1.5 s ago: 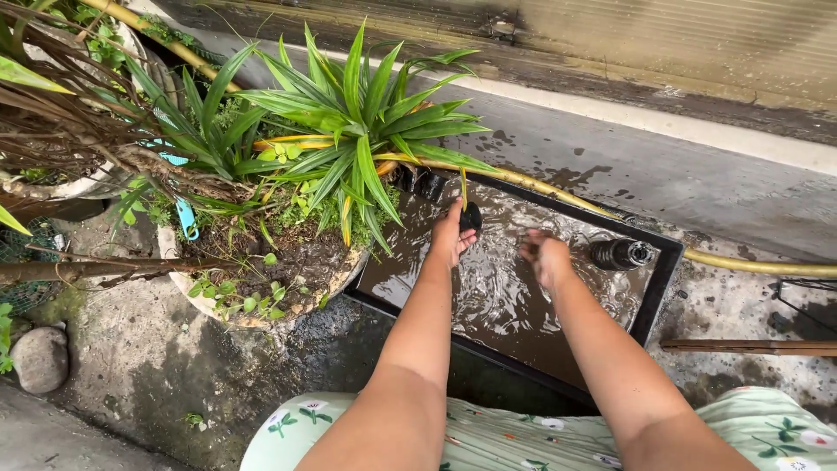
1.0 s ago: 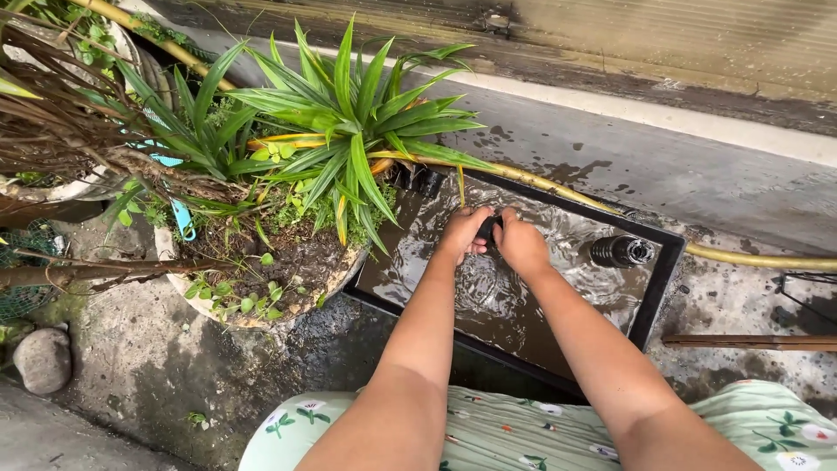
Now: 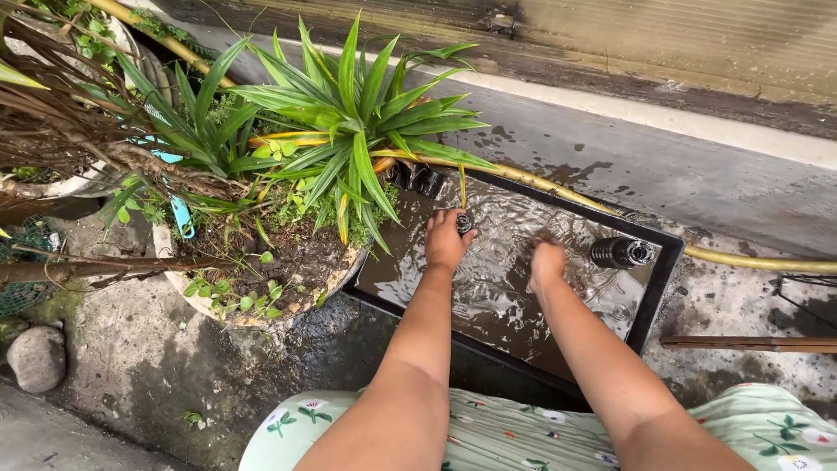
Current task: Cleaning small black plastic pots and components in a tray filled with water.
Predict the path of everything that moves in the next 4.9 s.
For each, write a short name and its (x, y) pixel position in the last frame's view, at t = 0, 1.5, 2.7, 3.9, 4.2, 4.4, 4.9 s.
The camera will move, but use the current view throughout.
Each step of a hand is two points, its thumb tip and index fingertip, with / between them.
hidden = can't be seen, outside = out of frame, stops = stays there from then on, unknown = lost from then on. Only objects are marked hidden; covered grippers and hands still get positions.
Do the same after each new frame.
stack of black plastic pots: (620, 253) (620, 253) (620, 253) (622, 253) (531, 239) (525, 243) (564, 225)
small black plastic pot: (463, 224) (455, 220) (534, 237) hidden hidden hidden hidden
small black plastic pot: (429, 182) (429, 182) (429, 182) (429, 182) (429, 182) (434, 183) (448, 195)
left hand: (474, 233)/(463, 214) (447, 200)/(456, 194) (539, 209)/(549, 213) (545, 198)/(539, 194) (461, 199)/(451, 184) (444, 199)/(435, 168) (465, 220)/(448, 194)
right hand: (539, 243)/(539, 233) (482, 215)/(477, 201) (519, 248)/(546, 230) (595, 241)/(644, 203) (546, 233)/(552, 225) (545, 250)/(559, 226) (550, 247)/(582, 221)

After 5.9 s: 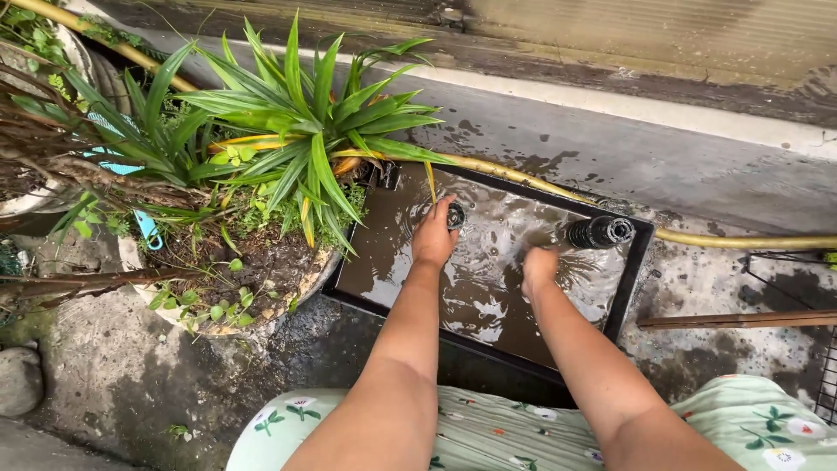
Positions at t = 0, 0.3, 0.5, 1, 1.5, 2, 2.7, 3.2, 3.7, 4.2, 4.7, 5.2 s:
stack of black plastic pots: (599, 233) (599, 233) (599, 233) (599, 233) (599, 233) (599, 233) (599, 233) (599, 233) (599, 233) (599, 233) (599, 233) (617, 246)
small black plastic pot: (452, 215) (452, 213) (450, 215) (447, 214) (437, 211) (438, 208) (448, 204) (439, 202) (447, 207) (501, 205) (637, 226) (635, 240)
left hand: (455, 231)/(454, 198) (459, 222)/(451, 196) (462, 223)/(438, 199) (443, 195)/(442, 202) (423, 190)/(430, 201) (425, 184)/(438, 192) (464, 216)/(443, 195) (447, 206)/(431, 187) (428, 199)/(437, 200) (489, 197)/(492, 203) (635, 213)/(643, 205) (628, 234)/(640, 219)
right hand: (535, 255)/(534, 248) (494, 217)/(497, 203) (529, 237)/(538, 232) (545, 240)/(564, 248) (531, 230)/(550, 237) (496, 217)/(517, 210) (515, 220)/(520, 219) (536, 241)/(553, 245) (509, 225)/(520, 220) (494, 213)/(514, 184) (611, 230)/(642, 209) (609, 250)/(642, 227)

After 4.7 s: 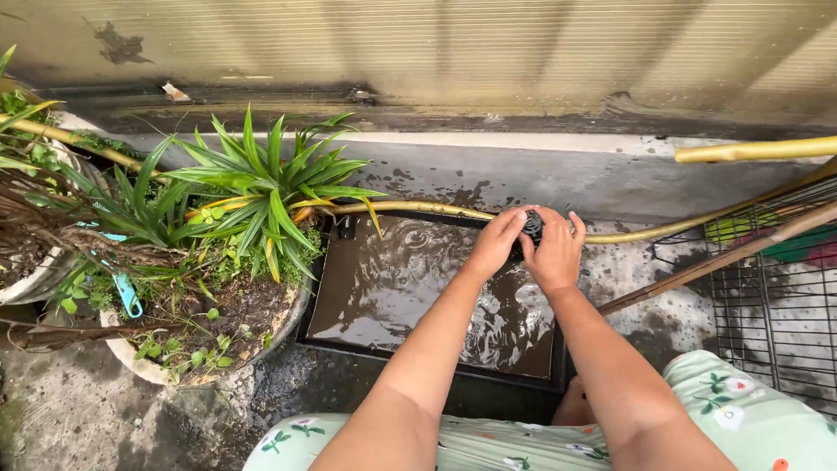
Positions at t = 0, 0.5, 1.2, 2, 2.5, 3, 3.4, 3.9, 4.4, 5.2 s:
small black plastic pot: (344, 228) (344, 228) (344, 228) (409, 242) (412, 242) (409, 246) (409, 245) (406, 241) (416, 243) (523, 216)
left hand: (526, 213)/(534, 208) (530, 233)/(539, 220) (415, 246)/(407, 233) (412, 258)/(406, 230) (413, 254)/(407, 236) (411, 258)/(404, 238) (410, 256)/(404, 234) (409, 252)/(397, 227) (409, 229)/(410, 251) (508, 201)/(518, 194)
right hand: (520, 233)/(536, 211) (528, 252)/(546, 228) (448, 260)/(453, 238) (414, 238)/(410, 228) (426, 236)/(423, 227) (423, 243)/(417, 235) (467, 255)/(471, 254) (459, 253)/(459, 253) (399, 257)/(405, 220) (498, 223)/(528, 208)

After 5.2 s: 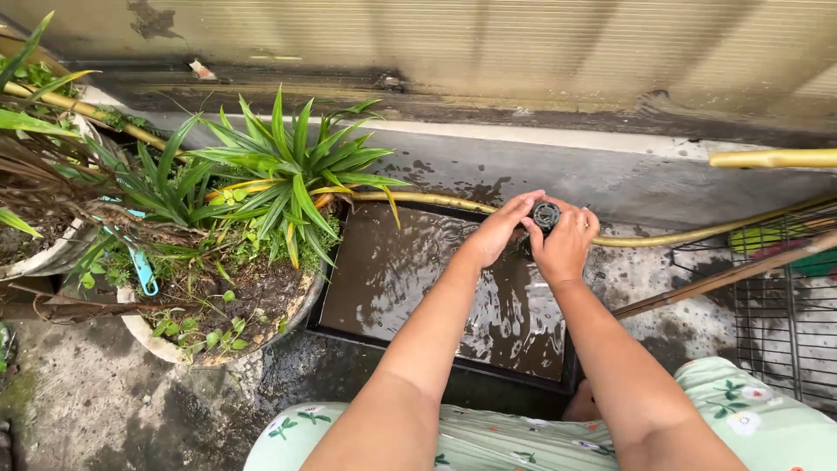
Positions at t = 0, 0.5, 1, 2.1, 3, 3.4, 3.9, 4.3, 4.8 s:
stack of black plastic pots: (531, 241) (556, 238) (497, 211) (477, 211) (557, 125) (506, 196) (494, 214) (498, 225) (519, 212)
small black plastic pot: (545, 216) (563, 231) hidden hidden hidden hidden hidden hidden hidden
black rectangular tray: (447, 290) (447, 290) (447, 290) (447, 290) (447, 290) (447, 290) (447, 290) (453, 295) (452, 335)
left hand: (533, 199)/(542, 193) (560, 228)/(552, 214) (461, 205)/(459, 197) (460, 243)/(458, 216) (524, 194)/(514, 143) (457, 245)/(446, 227) (474, 290)/(468, 275) (463, 366)/(462, 356) (461, 400)/(460, 405)
right hand: (520, 221)/(551, 208) (538, 240)/(565, 225) (523, 192)/(527, 197) (485, 212)/(473, 200) (535, 168)/(580, 89) (492, 216)/(516, 170) (478, 230)/(505, 204) (483, 235)/(503, 208) (505, 228)/(527, 202)

